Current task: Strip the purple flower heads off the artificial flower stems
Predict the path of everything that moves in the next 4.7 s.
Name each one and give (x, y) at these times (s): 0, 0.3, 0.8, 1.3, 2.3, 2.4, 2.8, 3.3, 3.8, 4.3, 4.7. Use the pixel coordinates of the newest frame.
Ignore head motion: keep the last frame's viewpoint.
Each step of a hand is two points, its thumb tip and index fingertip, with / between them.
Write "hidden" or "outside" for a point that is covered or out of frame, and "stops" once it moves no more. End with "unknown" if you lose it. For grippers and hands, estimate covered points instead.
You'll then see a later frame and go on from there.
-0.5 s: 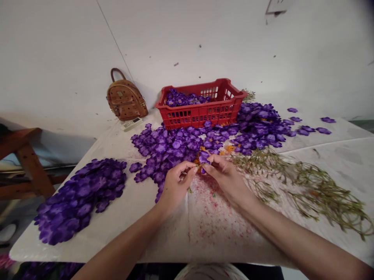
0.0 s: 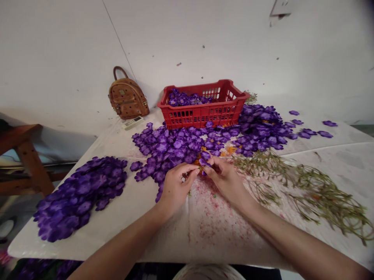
small green stem sprig: (193, 177) (195, 175) (196, 176) (200, 177) (205, 196) stops
purple flower head: (205, 159) (204, 159) (205, 160) (205, 167) (212, 194) stops
purple flower head: hidden hidden hidden hidden (185, 170) (188, 161) (201, 163) stops
left hand: (198, 170)/(202, 171) (197, 170)/(201, 172) (198, 171)/(202, 173) (198, 175)/(203, 177) (192, 170)/(196, 164) (195, 162)/(196, 154) (201, 158)/(201, 160) stops
right hand: (205, 166)/(209, 173) (206, 167)/(211, 174) (206, 168)/(210, 175) (204, 172)/(209, 176) (211, 153)/(207, 157) (211, 152)/(208, 157) (205, 161)/(207, 163) (204, 161)/(206, 159) (210, 157)/(210, 157) (207, 160)/(203, 162) (207, 161)/(203, 163)

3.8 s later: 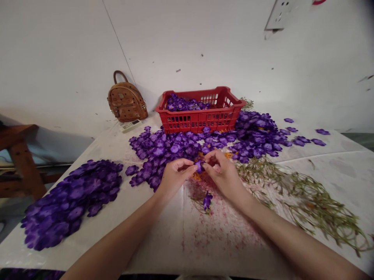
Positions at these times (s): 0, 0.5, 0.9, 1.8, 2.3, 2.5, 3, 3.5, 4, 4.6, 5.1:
left hand: (199, 166)/(195, 167) (198, 166)/(198, 166) (198, 166)/(198, 167) (197, 167)/(198, 168) (197, 168)/(197, 170) (196, 167)/(196, 168) (196, 166)/(198, 168) (191, 166)/(193, 168) (201, 166)/(198, 171) (198, 166)/(198, 169) (183, 164)/(184, 168)
right hand: (206, 163)/(206, 163) (203, 166)/(199, 168) (203, 167)/(199, 169) (202, 167)/(198, 169) (214, 157)/(213, 161) (220, 158)/(213, 158) (201, 167)/(198, 169) (204, 162)/(204, 168) (200, 164)/(200, 168) (200, 164)/(199, 168) (204, 161)/(204, 165)

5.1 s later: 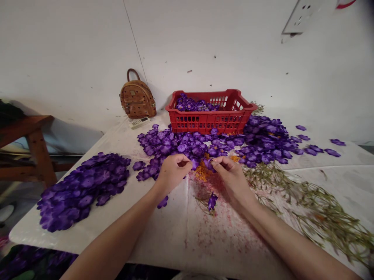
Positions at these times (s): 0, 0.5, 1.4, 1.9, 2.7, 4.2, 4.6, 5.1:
purple flower head: (209, 163) (200, 170) (204, 169) (206, 169) (200, 165) (205, 169) (205, 171) (209, 168)
left hand: (190, 163)/(190, 168) (194, 163)/(195, 161) (190, 164)/(195, 166) (203, 170)/(205, 171) (198, 167)/(202, 159) (203, 168)/(202, 169) stops
right hand: (211, 162)/(211, 166) (205, 167)/(196, 169) (210, 177)/(206, 177) (209, 170)/(209, 174) (211, 165)/(212, 172) (209, 168)/(213, 175) (208, 171)/(212, 178) (210, 171)/(214, 171)

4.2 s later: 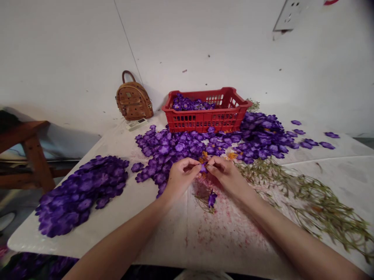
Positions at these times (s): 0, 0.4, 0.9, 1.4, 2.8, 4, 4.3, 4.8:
purple flower head: (203, 167) (204, 169) (207, 165) (203, 164) (211, 159) (208, 164) (211, 163) (207, 166)
left hand: (201, 166)/(201, 167) (203, 167)/(203, 169) (202, 166)/(203, 167) (204, 165)/(201, 169) (158, 147)/(158, 148) (206, 166)/(203, 168) (204, 164)/(205, 163) (207, 165)/(205, 168)
right hand: (207, 165)/(211, 172) (206, 169)/(210, 175) (208, 169)/(211, 168) (208, 162)/(209, 168) (210, 161)/(214, 168) stops

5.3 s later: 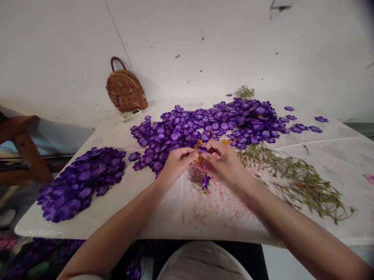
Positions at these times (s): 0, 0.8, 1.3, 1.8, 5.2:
small green stem sprig: (200, 184) (201, 156) (199, 157) (198, 159) (189, 183)
purple flower head: (206, 181) (206, 158) (197, 167) (194, 169) (200, 186)
purple flower head: (199, 154) (212, 145) (207, 148) (205, 148) (192, 177)
right hand: (202, 154)/(207, 157) (211, 145)/(219, 152) (204, 152)/(211, 159) (205, 151)/(210, 158) unknown

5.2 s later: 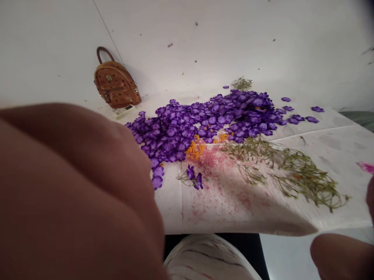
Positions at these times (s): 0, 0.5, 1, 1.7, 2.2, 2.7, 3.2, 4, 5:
flat purple petal piece: hidden hidden hidden (176, 132) (175, 140) (176, 141) (175, 140) (176, 145) (169, 144)

